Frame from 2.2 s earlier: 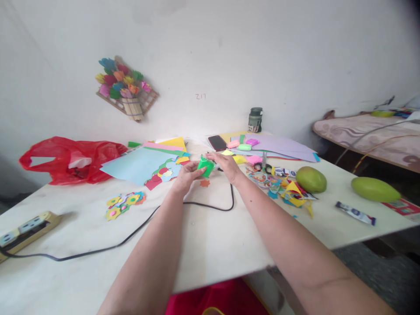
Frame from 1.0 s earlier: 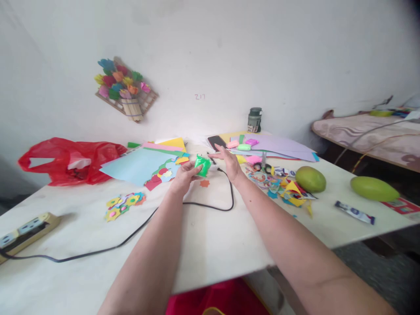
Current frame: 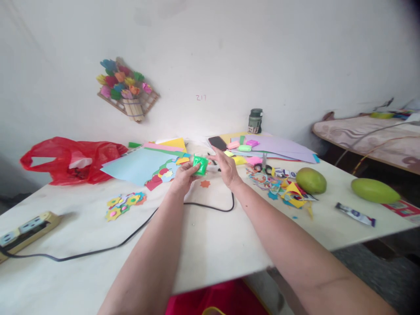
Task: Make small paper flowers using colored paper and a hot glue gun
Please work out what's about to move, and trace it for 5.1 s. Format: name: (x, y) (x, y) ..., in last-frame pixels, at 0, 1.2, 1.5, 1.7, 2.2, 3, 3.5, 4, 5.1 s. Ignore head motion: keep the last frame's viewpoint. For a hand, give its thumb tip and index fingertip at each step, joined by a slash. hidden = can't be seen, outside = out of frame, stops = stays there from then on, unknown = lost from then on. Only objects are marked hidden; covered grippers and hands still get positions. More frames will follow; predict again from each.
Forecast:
green clay packet: (200, 165) (200, 166) (202, 166) (201, 167) (194, 162) (203, 161) (237, 142) (245, 146) (246, 154)
left hand: (201, 165)/(200, 165) (200, 165)/(200, 164) (200, 166)/(200, 165) (201, 166)/(201, 165) (194, 162)/(190, 161) (203, 162)/(202, 159) (190, 161)/(191, 168) (195, 161)/(194, 173) (208, 164)/(203, 169)
right hand: (217, 152)/(210, 146) (220, 152)/(213, 148) (218, 153)/(210, 148) (216, 155)/(208, 149) (221, 153)/(217, 150) (202, 166)/(204, 167) (235, 146)/(235, 147) (245, 149)/(247, 148) (207, 169)/(207, 172)

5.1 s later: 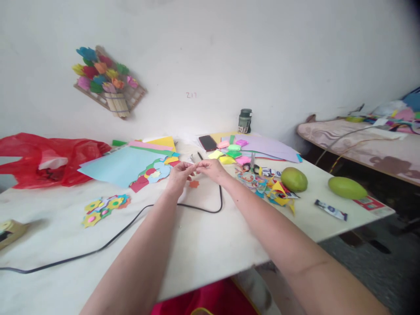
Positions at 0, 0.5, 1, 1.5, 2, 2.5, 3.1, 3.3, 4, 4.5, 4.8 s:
left hand: (197, 165)/(192, 170) (197, 166)/(194, 170) (199, 165)/(195, 171) (195, 161)/(192, 168) (196, 161)/(195, 167) (198, 164)/(197, 170) (196, 162)/(199, 162) (197, 162)/(200, 159) (202, 162)/(204, 162) (198, 164)/(193, 168) (200, 163)/(197, 168)
right hand: (196, 170)/(196, 172) (196, 167)/(199, 170) (196, 168)/(201, 170) (198, 166)/(198, 164) (197, 166)/(198, 167) (197, 167)/(199, 169) (200, 164)/(199, 162) (201, 164)/(200, 162) (205, 164)/(203, 163) (198, 169)/(196, 170) (200, 166)/(197, 167)

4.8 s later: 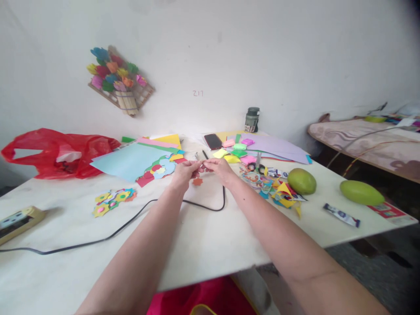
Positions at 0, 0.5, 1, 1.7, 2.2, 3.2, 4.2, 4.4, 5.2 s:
pink clay packet: (248, 160) (248, 160) (248, 160) (248, 160) (248, 160) hidden (249, 149) (235, 145) (210, 163)
left hand: (204, 161)/(201, 166) (207, 161)/(208, 163) (205, 157)/(203, 150) (206, 159)/(207, 161) (212, 163)/(211, 158) (193, 156)/(196, 165) (201, 160)/(200, 163) (203, 159)/(201, 162) (208, 165)/(206, 163)
right hand: (203, 164)/(200, 164) (208, 161)/(206, 161) (216, 156)/(214, 158) (206, 162)/(203, 161) (213, 157)/(210, 159) (242, 157)/(247, 155) (248, 153)/(255, 143) (236, 153)/(239, 136) (216, 158)/(213, 155)

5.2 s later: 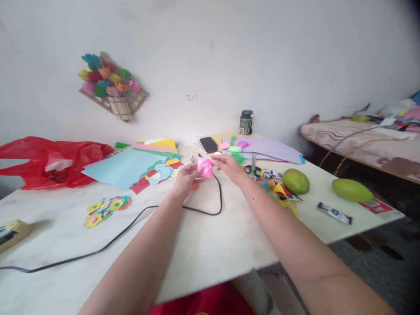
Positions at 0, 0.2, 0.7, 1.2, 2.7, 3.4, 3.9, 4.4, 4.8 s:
pink clay packet: (205, 167) (207, 170) (202, 171) (199, 172) (203, 175) stops
left hand: (204, 169)/(202, 167) (206, 171)/(204, 168) (204, 169)/(203, 167) (197, 163)/(195, 167) (202, 165)/(200, 166) stops
right hand: (211, 162)/(209, 158) (212, 162)/(211, 164) (210, 163)/(207, 164) (198, 167)/(201, 168) (201, 168)/(200, 165) (202, 168)/(202, 167) (203, 169)/(205, 168) (201, 169)/(201, 167) (202, 168)/(202, 166)

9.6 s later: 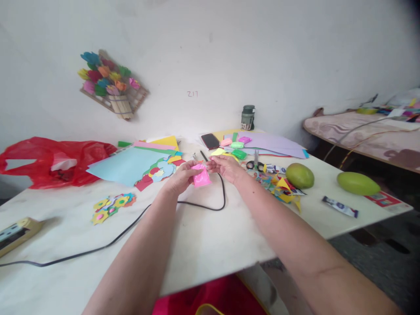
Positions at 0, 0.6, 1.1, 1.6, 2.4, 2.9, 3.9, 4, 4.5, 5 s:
pink clay packet: (201, 176) (202, 171) (206, 174) (240, 159) (241, 163) stops
left hand: (204, 170)/(202, 166) (204, 169)/(201, 160) (209, 172)/(204, 157) (206, 166)/(200, 155) (194, 168)/(193, 170) (195, 166)/(194, 169) (199, 181)/(194, 181) (200, 182)/(194, 181) (198, 181)/(195, 181) (202, 182)/(196, 181)
right hand: (211, 157)/(210, 159) (208, 160)/(206, 161) (204, 163)/(207, 167) (245, 152)/(243, 157) (203, 168)/(203, 168) (200, 169)/(204, 172) (202, 166)/(208, 173) (201, 169)/(206, 171) (203, 169)/(204, 170) (203, 164)/(207, 170)

